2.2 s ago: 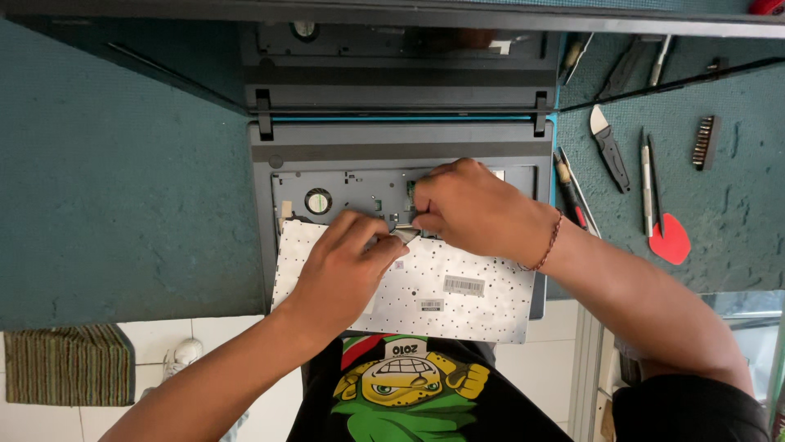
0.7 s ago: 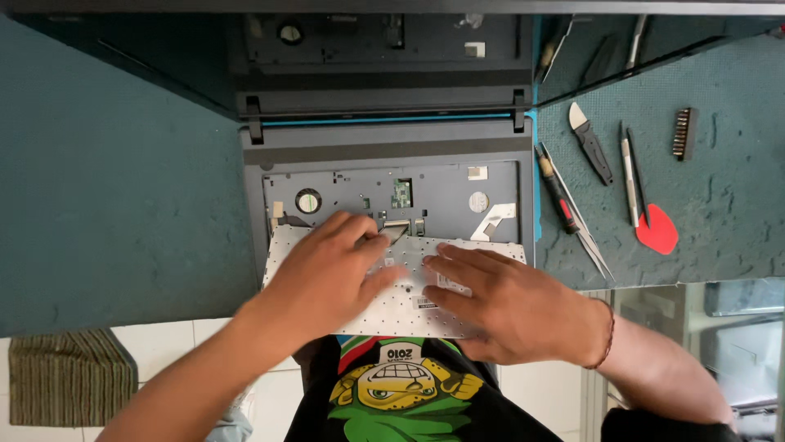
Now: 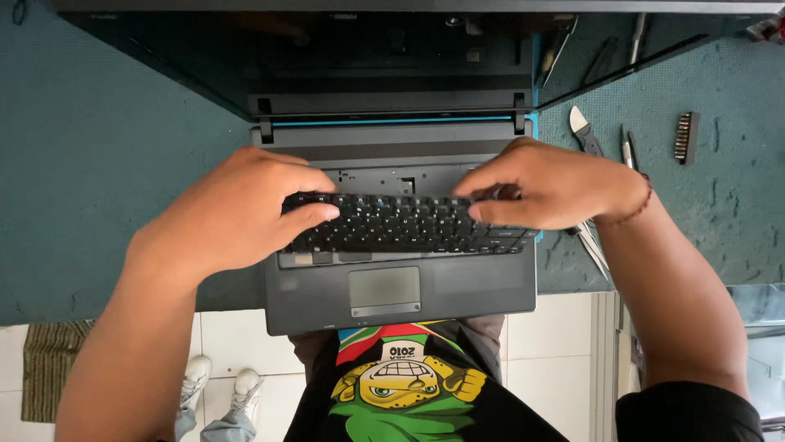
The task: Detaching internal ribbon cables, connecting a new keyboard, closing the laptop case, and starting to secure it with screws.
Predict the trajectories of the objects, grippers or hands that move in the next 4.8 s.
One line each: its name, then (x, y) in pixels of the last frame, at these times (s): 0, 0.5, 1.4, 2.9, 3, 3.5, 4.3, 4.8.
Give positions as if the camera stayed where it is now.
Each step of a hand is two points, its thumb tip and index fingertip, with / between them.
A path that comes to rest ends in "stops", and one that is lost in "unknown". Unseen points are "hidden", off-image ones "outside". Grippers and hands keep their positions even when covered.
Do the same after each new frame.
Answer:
black laptop keyboard with silver backing: (402, 223) (390, 213) (390, 213) (397, 216) stops
left hand: (329, 208)/(324, 211) (342, 206)/(325, 163) (349, 207)/(329, 170) (348, 223)/(327, 176) (300, 218)/(293, 198) (278, 250)/(282, 212) (277, 262)/(276, 210) (298, 243)/(298, 181)
right hand: (472, 214)/(455, 209) (446, 221)/(444, 160) (443, 223)/(444, 173) (479, 187)/(475, 164) (515, 186)/(514, 170) (527, 224)/(517, 191) (523, 247)/(514, 193) (521, 234)/(514, 189)

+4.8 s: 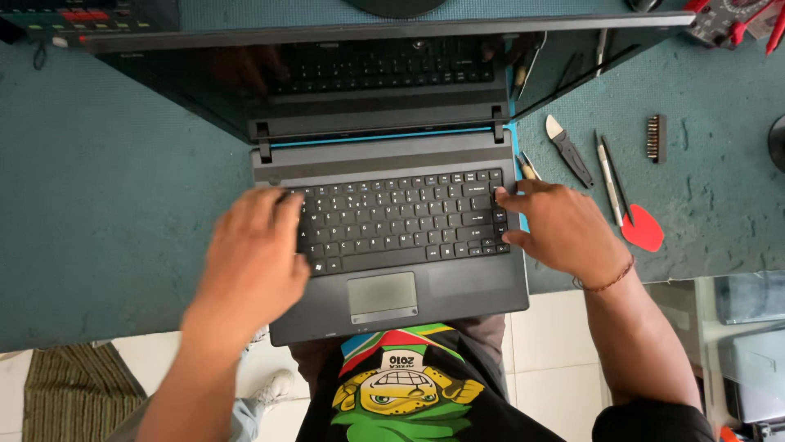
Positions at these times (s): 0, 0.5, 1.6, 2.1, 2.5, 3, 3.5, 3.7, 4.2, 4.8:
dark grey Acer laptop: (391, 226) (391, 226) (391, 208) (398, 238) (396, 236) (390, 231) (390, 231) (388, 233) (395, 267) (404, 248)
left hand: (296, 255)/(295, 196) (420, 278)/(404, 199) (452, 265)/(427, 193) (254, 310)/(234, 267) (281, 259)/(243, 220) (301, 246)/(264, 205) (304, 230)/(249, 199) (303, 228)/(250, 192) (212, 263)/(158, 242) (257, 287)/(258, 288)
right hand: (508, 237)/(498, 194) (500, 223)/(496, 183) (452, 157)/(428, 151) (431, 331)/(427, 323) (421, 336)/(414, 330) (417, 321)/(411, 317) (492, 219)/(524, 203) (496, 222)/(521, 208) (582, 273)/(603, 214) (564, 237)/(554, 215)

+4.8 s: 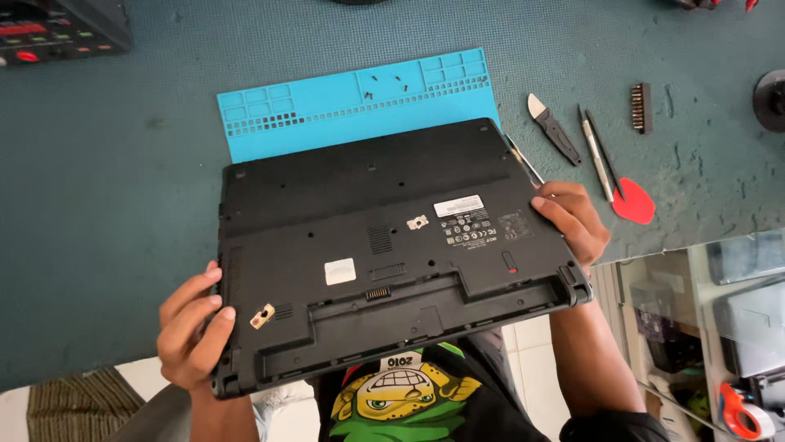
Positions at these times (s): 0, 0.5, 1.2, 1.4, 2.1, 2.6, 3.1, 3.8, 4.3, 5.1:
dark grey Acer laptop: (386, 248) (387, 246) (376, 231) (370, 230) stops
black and red screwdriver: (525, 174) (525, 174) (525, 174) (525, 174) (548, 165) (561, 157) (556, 155) (490, 92) (391, 70) (399, 65)
thin metal spudger: (526, 162) (526, 162) (526, 162) (526, 162) (526, 162) (583, 202) (573, 184) (551, 169) (528, 155) (528, 155)
bunch of small black screws: (386, 86) (386, 86) (386, 86) (386, 86) (386, 86) (386, 86) (386, 86) (386, 86) (364, 84) (373, 82)
left hand: (233, 306)/(234, 308) (326, 419)/(229, 290) (256, 341)/(233, 256) (286, 322)/(233, 252) (401, 264)/(380, 208) (512, 152)/(504, 153) (509, 134)/(504, 142) (367, 61)/(386, 57) (353, 101)/(353, 70) (360, 114)/(345, 80)
right hand: (548, 224)/(537, 201) (528, 233)/(530, 206) (513, 248)/(521, 202) (504, 246)/(515, 202) (517, 171)/(529, 152) (514, 174)/(517, 164) (517, 176)/(522, 172) (473, 113)/(461, 100) (394, 91)/(373, 80) (399, 85)/(385, 68)

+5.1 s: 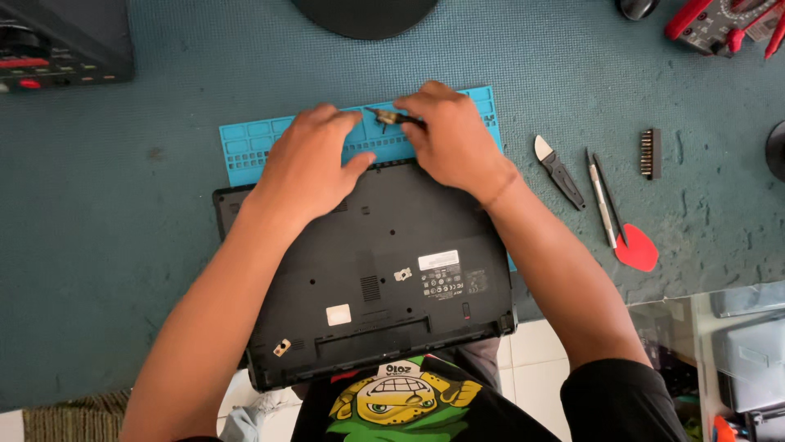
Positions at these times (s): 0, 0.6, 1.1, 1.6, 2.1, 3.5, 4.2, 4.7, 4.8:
black and red screwdriver: (411, 120) (435, 275) (428, 312) (450, 314) (454, 333) (423, 228) (386, 231) (394, 236) (393, 232)
bunch of small black screws: (383, 120) (401, 271) (396, 302) (417, 313) (426, 339) (399, 236) hidden hidden hidden
left hand: (368, 156)/(354, 119) (405, 304)/(398, 289) (389, 322)/(389, 315) (388, 314)/(386, 308) (399, 355)/(397, 355) (413, 285)/(384, 259) stops
right hand: (409, 127)/(396, 109) (423, 280)/(414, 264) (415, 318)/(407, 298) (437, 319)/(427, 303) (446, 336)/(422, 306) (414, 231)/(415, 212) (385, 230)/(373, 225) (374, 229)/(424, 245) (365, 240)/(431, 245)

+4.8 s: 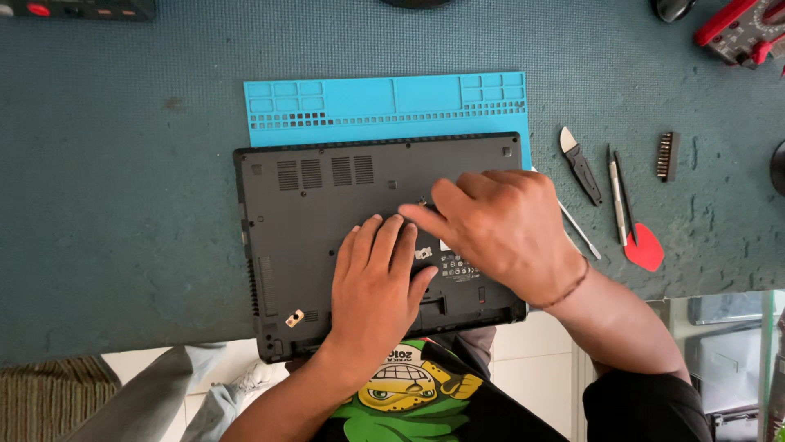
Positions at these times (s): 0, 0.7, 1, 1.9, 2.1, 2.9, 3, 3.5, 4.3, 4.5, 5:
black and red screwdriver: (429, 205) (423, 208) (421, 209) hidden hidden hidden (425, 213) (429, 211) (435, 208) (475, 221) (491, 264)
bunch of small black screws: hidden hidden hidden hidden hidden hidden hidden hidden hidden (436, 223) (452, 274)
left hand: (432, 266)/(408, 230) (432, 264)/(409, 229) (432, 266)/(408, 229) (429, 267)/(408, 228) (432, 266)/(408, 228) (432, 266)/(407, 228) (432, 265)/(408, 228) (432, 265)/(409, 228) (433, 266)/(410, 229) (426, 262)/(402, 216) (442, 282)/(446, 278)
right hand: (399, 211)/(469, 220) (435, 210)/(445, 217) (417, 208)/(449, 209) (432, 222)/(432, 215) (417, 217)/(450, 205) (414, 209)/(463, 205) (432, 217)/(450, 201) (416, 215)/(456, 205) (427, 214)/(456, 203) (469, 223)/(479, 216) (497, 256)/(497, 258)

